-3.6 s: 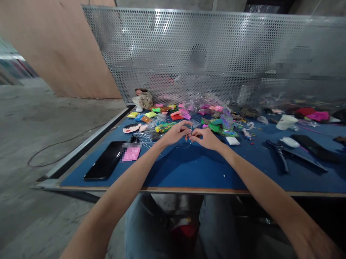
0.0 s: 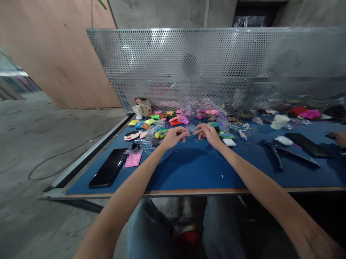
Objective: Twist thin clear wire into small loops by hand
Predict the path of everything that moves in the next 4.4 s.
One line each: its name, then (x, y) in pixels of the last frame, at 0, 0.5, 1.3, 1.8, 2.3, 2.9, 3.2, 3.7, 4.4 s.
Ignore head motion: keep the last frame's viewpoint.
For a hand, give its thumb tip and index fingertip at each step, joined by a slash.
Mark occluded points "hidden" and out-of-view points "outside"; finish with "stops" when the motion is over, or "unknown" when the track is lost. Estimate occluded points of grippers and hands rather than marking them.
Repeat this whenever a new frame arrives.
left hand: (190, 133)/(190, 133) (191, 136)/(190, 138) (189, 133)/(190, 134) (191, 134)/(193, 135) (190, 130)/(191, 132) (185, 125)/(183, 131) (189, 128)/(185, 136) (188, 128)/(184, 137) (188, 129)/(183, 139)
right hand: (202, 125)/(196, 130) (196, 132)/(192, 133) (197, 129)/(193, 132) (196, 131)/(194, 137) (195, 129)/(192, 136) (195, 134)/(193, 133) (193, 137)/(189, 134) (190, 138)/(189, 137) (189, 138)/(188, 138)

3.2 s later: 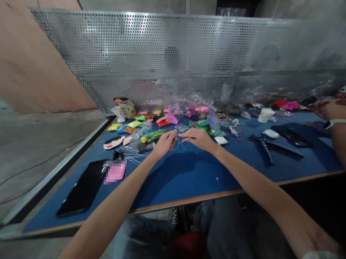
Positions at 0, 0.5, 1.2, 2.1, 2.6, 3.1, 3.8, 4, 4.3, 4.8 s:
thin clear wire: (180, 138) (177, 140) (178, 143) (177, 146) (181, 146) stops
left hand: (179, 130)/(175, 140) (178, 132)/(173, 141) (177, 133)/(172, 144) (179, 135)/(176, 144) (184, 143)/(177, 147) (187, 141)/(181, 148) (187, 141)/(183, 146) (187, 140)/(183, 146) stops
right hand: (184, 140)/(178, 137) (180, 143)/(179, 141) (179, 143)/(178, 142) (180, 139)/(180, 144) (182, 135)/(183, 135) (183, 136)/(180, 129) (182, 136)/(181, 135) (183, 135)/(179, 134) (182, 136)/(178, 130) (184, 136)/(180, 133)

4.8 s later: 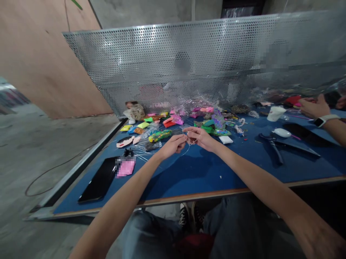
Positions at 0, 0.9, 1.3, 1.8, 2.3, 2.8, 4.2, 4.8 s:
thin clear wire: (186, 145) (187, 144) (186, 144) (185, 142) (188, 145) (187, 142) (183, 138) (185, 138)
left hand: (189, 137)/(187, 144) (188, 141)/(187, 148) (187, 140)/(186, 147) (184, 142)/(182, 150) (187, 142)/(185, 150) (185, 138)/(184, 144) (182, 138)/(182, 133) (182, 136)/(183, 134)
right hand: (187, 134)/(183, 132) (189, 139)/(190, 145) (187, 137)/(184, 139) (186, 140)/(186, 140) (186, 141)/(190, 142) (185, 136)/(190, 140) (185, 137)/(185, 136) (186, 137)/(186, 136)

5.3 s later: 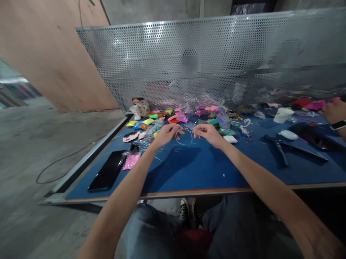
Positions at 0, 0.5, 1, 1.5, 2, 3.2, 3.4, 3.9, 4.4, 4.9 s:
thin clear wire: (185, 136) (190, 141) (190, 138) (190, 138) (189, 139) (184, 148) (185, 148) (193, 143) (192, 142) (190, 139)
left hand: (181, 126)/(183, 130) (190, 139)/(190, 138) (191, 133)/(189, 135) (189, 135)/(190, 132) (192, 137)/(193, 133) (190, 142)/(190, 142) (191, 141)/(191, 142) (193, 139)/(193, 141) (192, 138)/(191, 139) (186, 136)/(189, 135)
right hand: (193, 132)/(192, 134) (190, 140)/(191, 143) (191, 134)/(191, 136) (191, 134)/(192, 138) (193, 133)/(197, 142) (192, 141)/(193, 146) (192, 142)/(195, 147) (196, 141)/(197, 144) (194, 138)/(197, 142) (191, 135)/(192, 139)

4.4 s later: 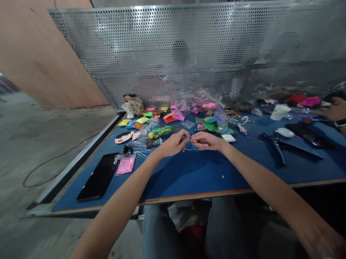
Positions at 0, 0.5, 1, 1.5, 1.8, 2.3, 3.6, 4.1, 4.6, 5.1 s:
thin clear wire: (190, 143) (188, 140) (188, 135) (185, 133) (186, 134) (186, 136) (187, 133) (187, 137) (185, 142) (182, 143)
left hand: (190, 140)/(189, 140) (184, 137)/(187, 135) (181, 139)/(186, 135) (173, 130)/(179, 128) (177, 134)/(183, 131) (185, 136)/(185, 135) (185, 133)/(185, 130) (185, 136)/(185, 136) (187, 140)/(185, 141) (184, 142)/(180, 145)
right hand: (192, 139)/(195, 143) (189, 136)/(190, 140) (190, 135)/(190, 141) (193, 131)/(193, 137) (191, 134)/(191, 139) (188, 135)/(189, 142) (189, 133)/(188, 136) (189, 136)/(187, 138) (190, 137)/(187, 139) (188, 139)/(186, 142)

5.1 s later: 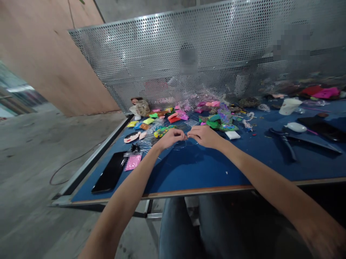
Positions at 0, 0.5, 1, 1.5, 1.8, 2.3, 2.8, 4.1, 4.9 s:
thin clear wire: (184, 140) (187, 134) (187, 138) (187, 136) (188, 136) (188, 137) (187, 137) (189, 136) (191, 134)
left hand: (186, 139)/(183, 142) (189, 138)/(187, 129) (190, 138)/(188, 136) (189, 136)/(187, 136) (189, 137)/(186, 133) (189, 136)/(188, 134) (189, 135)/(187, 136) (189, 134)/(188, 132) (190, 135)/(192, 131)
right hand: (189, 136)/(188, 139) (191, 131)/(192, 136) (190, 132)/(189, 136) (190, 133)/(189, 134) (190, 133)/(190, 137) (189, 133)/(194, 138) (189, 133)/(193, 140) (190, 133)/(194, 140) (192, 133)/(198, 139)

